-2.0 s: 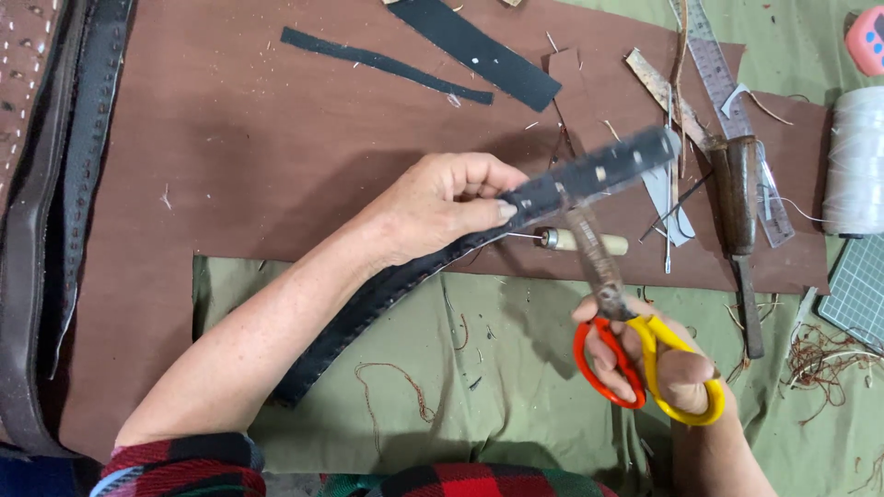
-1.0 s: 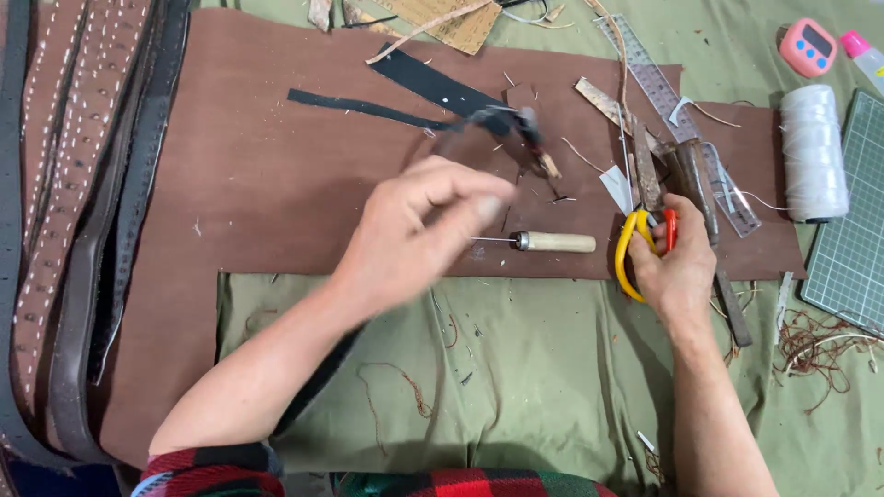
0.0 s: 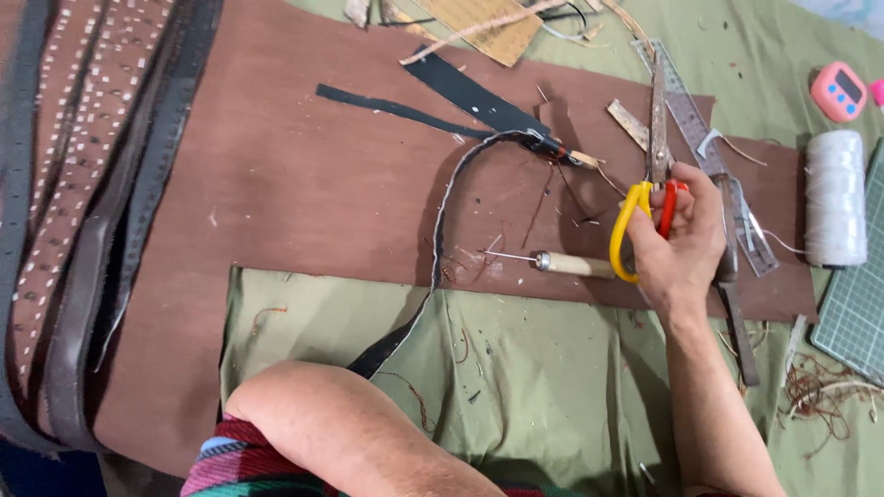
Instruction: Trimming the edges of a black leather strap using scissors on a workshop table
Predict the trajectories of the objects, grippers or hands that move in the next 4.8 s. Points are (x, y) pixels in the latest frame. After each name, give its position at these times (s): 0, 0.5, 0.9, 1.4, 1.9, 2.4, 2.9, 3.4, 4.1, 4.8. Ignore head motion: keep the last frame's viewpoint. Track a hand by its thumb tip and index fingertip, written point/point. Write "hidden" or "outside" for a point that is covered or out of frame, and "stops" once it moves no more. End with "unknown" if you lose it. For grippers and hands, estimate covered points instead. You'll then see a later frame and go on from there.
black stitched leather strap: (438, 248) (438, 248) (438, 248) (438, 248) (438, 248) (444, 229) (477, 220) (482, 216) (462, 236) (461, 234)
scissors with red and yellow handles: (658, 179) (619, 170) (595, 128) (621, 135) (630, 144) (620, 154) (631, 151) stops
left hand: (433, 133)/(460, 143) (403, 161)/(424, 166) (379, 176)/(398, 176) (575, 110)/(589, 112) (571, 68)/(575, 71) (489, 160)/(488, 133) (535, 150)/(542, 141) (512, 169)/(524, 187) (515, 201)/(505, 148) (494, 181)/(506, 170)
right hand: (634, 206)/(683, 165) (607, 196)/(643, 156) (584, 163)/(613, 119) (600, 146)/(634, 113) (618, 176)/(645, 137) (604, 176)/(603, 180) (561, 114)/(558, 103) (575, 112)/(591, 99) (539, 135)/(535, 122) (546, 130)/(540, 118)

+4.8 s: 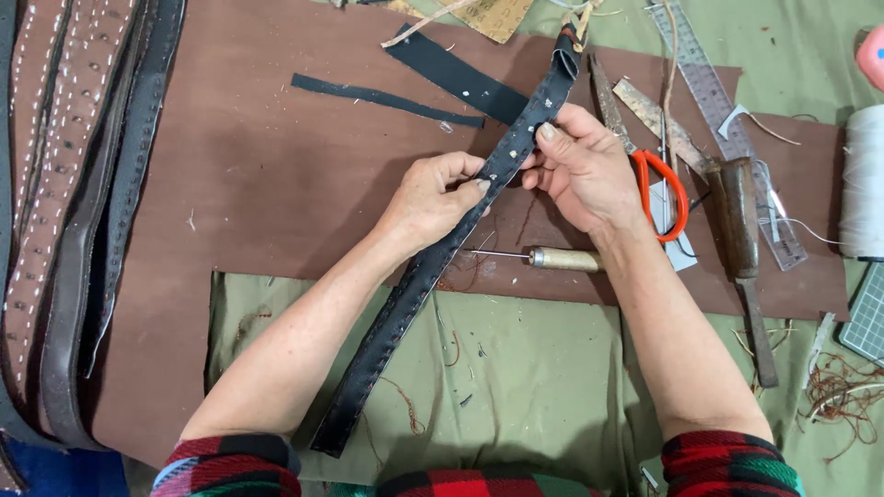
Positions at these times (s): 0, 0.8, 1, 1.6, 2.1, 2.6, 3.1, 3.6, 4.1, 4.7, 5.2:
black stitched leather strap: (450, 242) (448, 250) (434, 274) (412, 298) (409, 292) (438, 228) (459, 225) (455, 242) (448, 259) (427, 261) (445, 232)
left hand: (484, 185)/(497, 172) (482, 186)/(480, 165) (503, 205)/(481, 167) (510, 204)/(499, 155) (496, 184)/(502, 153) (470, 152)/(487, 138) (482, 153)/(511, 153) (493, 178)/(505, 139) (508, 199)/(497, 168) (487, 177)/(490, 170) (486, 172)/(486, 158)
right hand: (540, 128)/(533, 115) (543, 127)/(536, 114) (543, 128)/(536, 116) (541, 128)/(534, 114) (534, 134)/(529, 117) (532, 137)/(524, 118) (535, 141)/(528, 140) (525, 144)/(509, 127) (526, 144)/(517, 123) (529, 139)/(520, 116) (529, 141)/(521, 115)

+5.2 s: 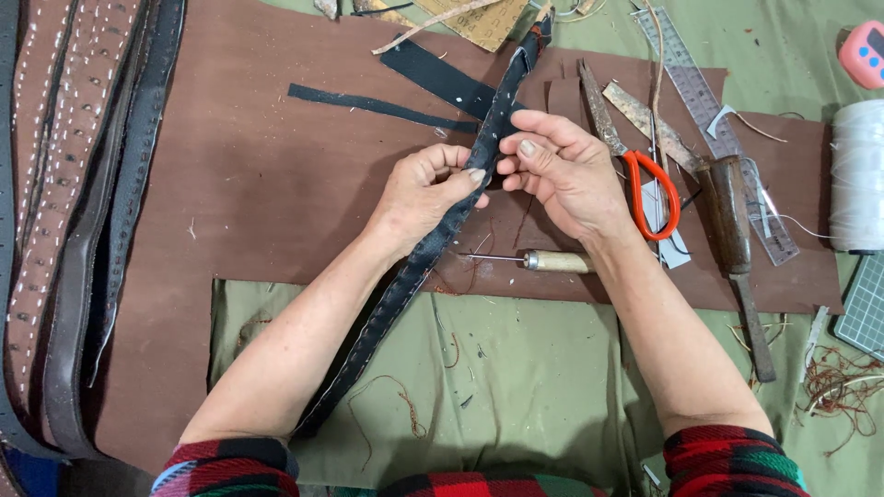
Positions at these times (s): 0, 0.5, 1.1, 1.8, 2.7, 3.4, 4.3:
scissors with red and yellow handles: (619, 150) (619, 150) (610, 154) (589, 221) (556, 248) (557, 251) (556, 261)
right hand: (522, 143)/(514, 118) (613, 173)/(614, 160) (607, 204)/(630, 162) (599, 246)/(562, 226) (598, 262)/(561, 299) (596, 264)/(553, 284) (576, 279)/(539, 285)

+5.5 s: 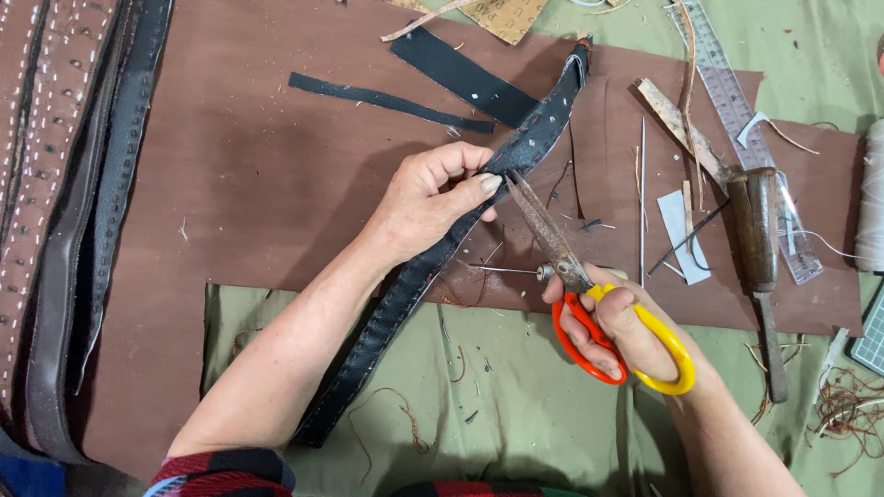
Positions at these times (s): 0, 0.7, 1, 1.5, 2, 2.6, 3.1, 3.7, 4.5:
black stitched leather strap: (445, 247) (417, 275) (424, 270) (412, 274) (407, 279) (451, 252) (462, 253) (459, 254) (479, 258)
scissors with red and yellow handles: (576, 280) (565, 280) (570, 277) (567, 284) (565, 286) (577, 282) (579, 287) (575, 286) (557, 293)
left hand: (497, 181)/(506, 178) (489, 186)/(502, 175) (486, 188)/(500, 182) (482, 202)/(498, 195) (481, 202)/(498, 199) (497, 195)/(506, 187) (501, 180)/(507, 169) (501, 183)/(506, 170) (504, 193)/(504, 182)
right hand: (607, 267)/(554, 312) (573, 290)/(546, 317) (590, 271)/(557, 305) (560, 292)/(564, 316) (554, 303)/(560, 317) (587, 284)/(556, 313) (662, 290)/(553, 338) (650, 289)/(544, 315) (580, 307)/(531, 314)

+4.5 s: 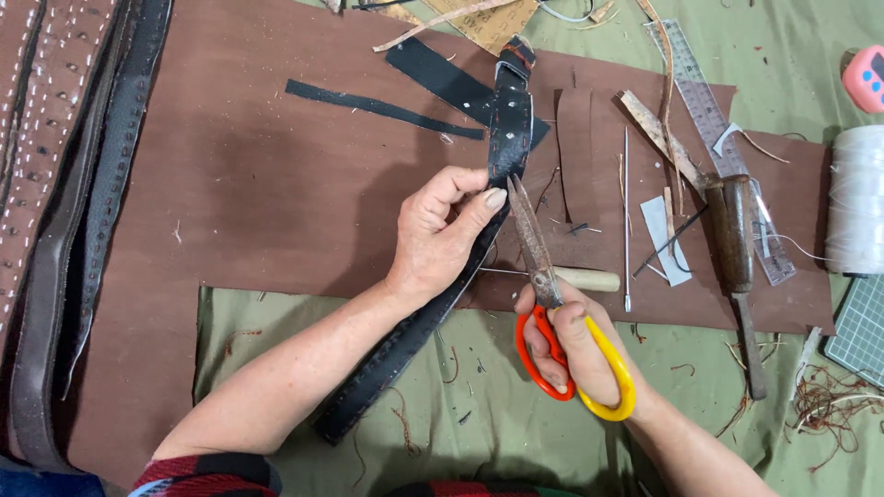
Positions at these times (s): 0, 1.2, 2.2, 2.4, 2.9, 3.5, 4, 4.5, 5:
black stitched leather strap: (472, 260) (464, 267) (466, 267) (469, 264) (471, 258) (473, 259) (474, 259) (459, 267) (417, 287)
right hand: (570, 305)/(522, 314) (575, 287)/(532, 314) (619, 260)/(556, 340) (554, 288)/(528, 313) (600, 275)/(526, 302) (560, 296)/(524, 311) (558, 291)/(533, 319) (570, 298)/(535, 309) (587, 294)/(542, 315)

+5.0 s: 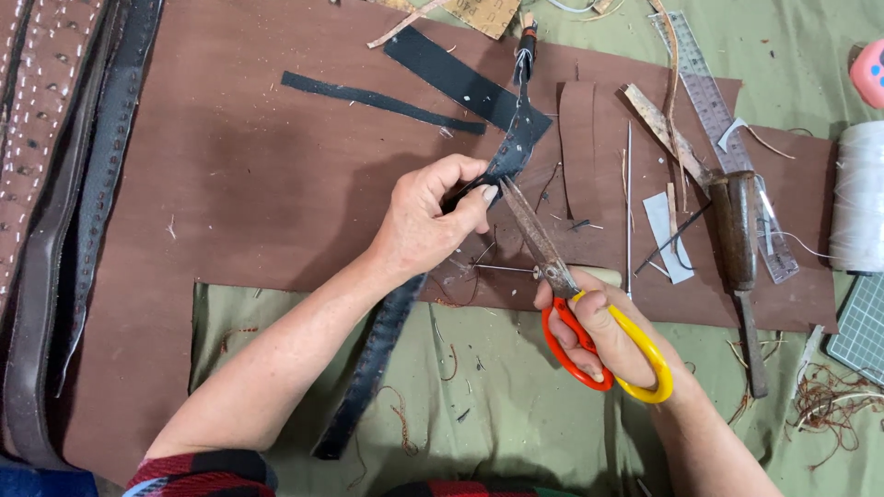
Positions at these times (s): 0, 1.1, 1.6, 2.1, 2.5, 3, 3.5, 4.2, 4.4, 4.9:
black stitched leather strap: (414, 283) (407, 282) (430, 249) (411, 261) (390, 279) (388, 283) (393, 278) (420, 255) (419, 258) (392, 284)
left hand: (487, 191)/(500, 180) (485, 193)/(498, 190) (488, 203)/(500, 204) (480, 201)/(495, 193) (479, 206)/(490, 206) (477, 207)/(487, 208) (474, 207)/(492, 200) (480, 202)/(494, 187) (483, 203)/(497, 187) (483, 206)/(493, 203)
right hand: (587, 291)/(541, 311) (565, 281)/(539, 317) (597, 291)/(557, 326) (573, 324)/(553, 303) (529, 341)/(586, 312) (522, 336)/(577, 311) (542, 310)/(560, 300) (608, 301)/(539, 314) (584, 310)/(549, 306) (525, 326)/(572, 310)

